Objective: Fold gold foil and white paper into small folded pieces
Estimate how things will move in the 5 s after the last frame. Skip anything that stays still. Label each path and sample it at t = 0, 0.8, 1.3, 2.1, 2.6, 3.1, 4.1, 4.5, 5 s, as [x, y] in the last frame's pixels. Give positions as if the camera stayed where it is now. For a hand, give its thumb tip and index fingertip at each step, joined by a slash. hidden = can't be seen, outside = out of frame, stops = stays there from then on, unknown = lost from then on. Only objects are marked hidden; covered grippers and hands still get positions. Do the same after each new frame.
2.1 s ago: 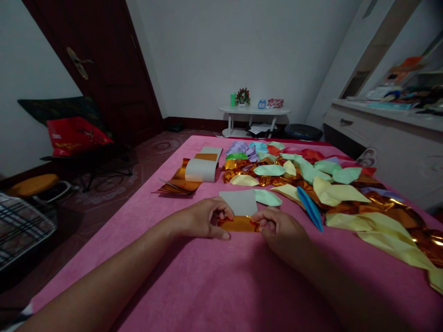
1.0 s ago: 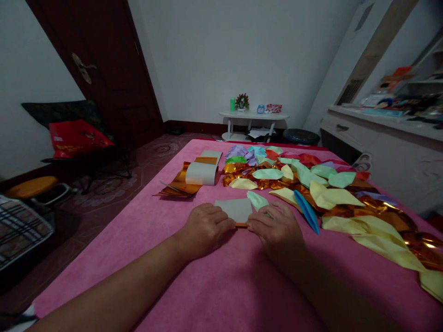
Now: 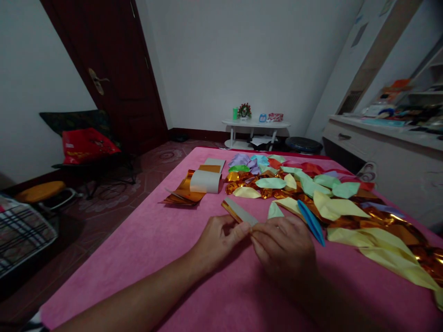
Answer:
gold foil sheet with white backing: [239, 214] [254, 259] [250, 244] [260, 231] [252, 245] [257, 230] [248, 237] [247, 237] [244, 235]
left hand: [251, 225]/[252, 235] [252, 247]/[241, 253] [241, 219]/[230, 236] [241, 220]/[245, 221] [244, 228]/[238, 223] [240, 217]/[232, 200] [247, 234]/[248, 213] [247, 232]/[247, 215] [245, 236]/[245, 214]
right hand: [254, 232]/[251, 235] [257, 227]/[256, 227] [260, 220]/[265, 230] unknown

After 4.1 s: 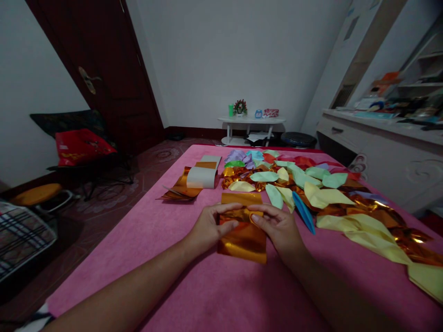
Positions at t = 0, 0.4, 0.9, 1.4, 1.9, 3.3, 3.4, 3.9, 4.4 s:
left hand: [241, 224]/[243, 205] [241, 222]/[241, 207] [240, 226]/[240, 206] [238, 221]/[239, 211] [239, 221]/[237, 213] [237, 215]/[239, 218] [236, 215]/[239, 220] [237, 218]/[234, 208] [237, 217]/[236, 209]
right hand: [250, 215]/[249, 207] [245, 227]/[243, 209] [246, 229]/[244, 208] [247, 221]/[245, 213] [245, 227]/[244, 211] [252, 216]/[252, 214] [254, 214]/[253, 213] [254, 214]/[259, 215] [255, 214]/[258, 205]

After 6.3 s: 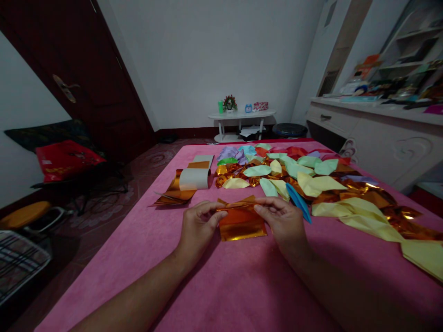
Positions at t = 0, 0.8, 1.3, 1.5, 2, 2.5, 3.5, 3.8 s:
gold foil sheet with white backing: [241, 219] [240, 223] [240, 224] [239, 224] [238, 225] [241, 227] [242, 230] [240, 233]
left hand: [225, 211]/[227, 208] [231, 216]/[233, 217] [233, 217]/[236, 220] [233, 217]/[235, 211] [234, 220]/[232, 216] [235, 218]/[233, 215] [227, 212]/[223, 220] [236, 217]/[236, 219]
right hand: [254, 205]/[255, 200] [252, 208]/[256, 209] [244, 215]/[244, 211] [244, 214]/[245, 211] [246, 212]/[248, 210] [247, 213]/[248, 211] [247, 211]/[249, 209] [244, 216]/[245, 215]

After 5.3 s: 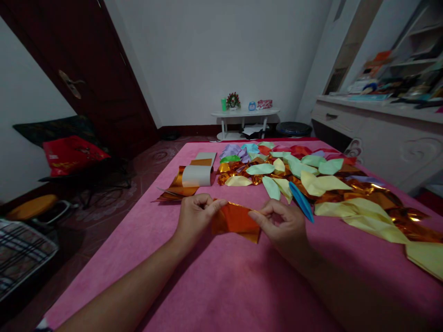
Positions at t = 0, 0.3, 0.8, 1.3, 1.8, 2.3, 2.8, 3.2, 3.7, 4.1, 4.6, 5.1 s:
left hand: [225, 200]/[208, 216] [220, 195]/[205, 218] [244, 213]/[242, 220] [237, 222]/[236, 231] [238, 213]/[239, 217] [237, 213]/[241, 209] [238, 215]/[246, 207] [237, 215]/[245, 209] [240, 214]/[243, 218] [241, 216]/[242, 220] stops
right hand: [252, 211]/[262, 223] [254, 215]/[265, 231] [241, 236]/[247, 250] [252, 208]/[250, 193] [251, 207]/[249, 204] [255, 206]/[254, 200] [254, 205]/[251, 197] [253, 206]/[254, 206] [254, 206]/[256, 207] [253, 205]/[257, 209] [253, 205]/[253, 206] [254, 205]/[257, 207]

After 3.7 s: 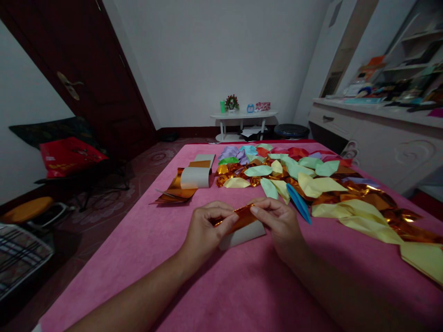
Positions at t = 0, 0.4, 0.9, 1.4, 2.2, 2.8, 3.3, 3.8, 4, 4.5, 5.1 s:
gold foil sheet with white backing: [242, 226] [241, 225] [240, 221] [242, 222] [247, 215] [246, 215] [247, 212] [245, 217] stops
left hand: [238, 216]/[240, 219] [238, 218]/[240, 222] [238, 218]/[240, 222] [237, 217]/[239, 223] [236, 214]/[234, 218] [235, 213]/[230, 218] [233, 209]/[227, 207] [237, 215]/[243, 210] [235, 212]/[240, 214] [240, 214]/[243, 216] [242, 220]/[248, 222]
right hand: [251, 208]/[253, 209] [251, 207]/[254, 211] [250, 206]/[251, 207] [252, 206]/[255, 209] [260, 199]/[264, 201] [261, 199]/[265, 199] [263, 198]/[266, 198] [256, 204]/[259, 205] [254, 204]/[258, 208] [252, 206]/[258, 210] [242, 217]/[241, 221]

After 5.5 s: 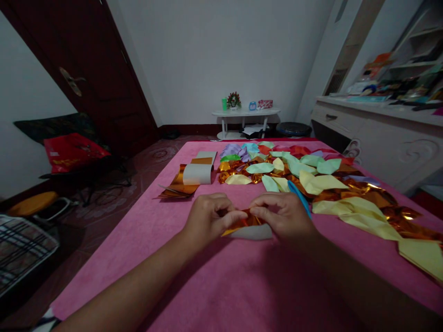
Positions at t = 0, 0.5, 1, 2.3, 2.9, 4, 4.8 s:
gold foil sheet with white backing: [248, 225] [251, 221] [252, 220] [238, 215] [239, 220] [235, 214] [240, 216]
left hand: [246, 213]/[235, 223] [236, 207]/[227, 218] [234, 203]/[219, 218] [230, 201]/[232, 202] [233, 211]/[226, 188] [228, 222]/[236, 222] [230, 224]/[230, 203]
right hand: [251, 208]/[250, 215] [254, 200]/[258, 208] [256, 196]/[258, 205] [251, 201]/[254, 211] [250, 204]/[255, 193] [251, 225]/[244, 224] [250, 220]/[251, 203]

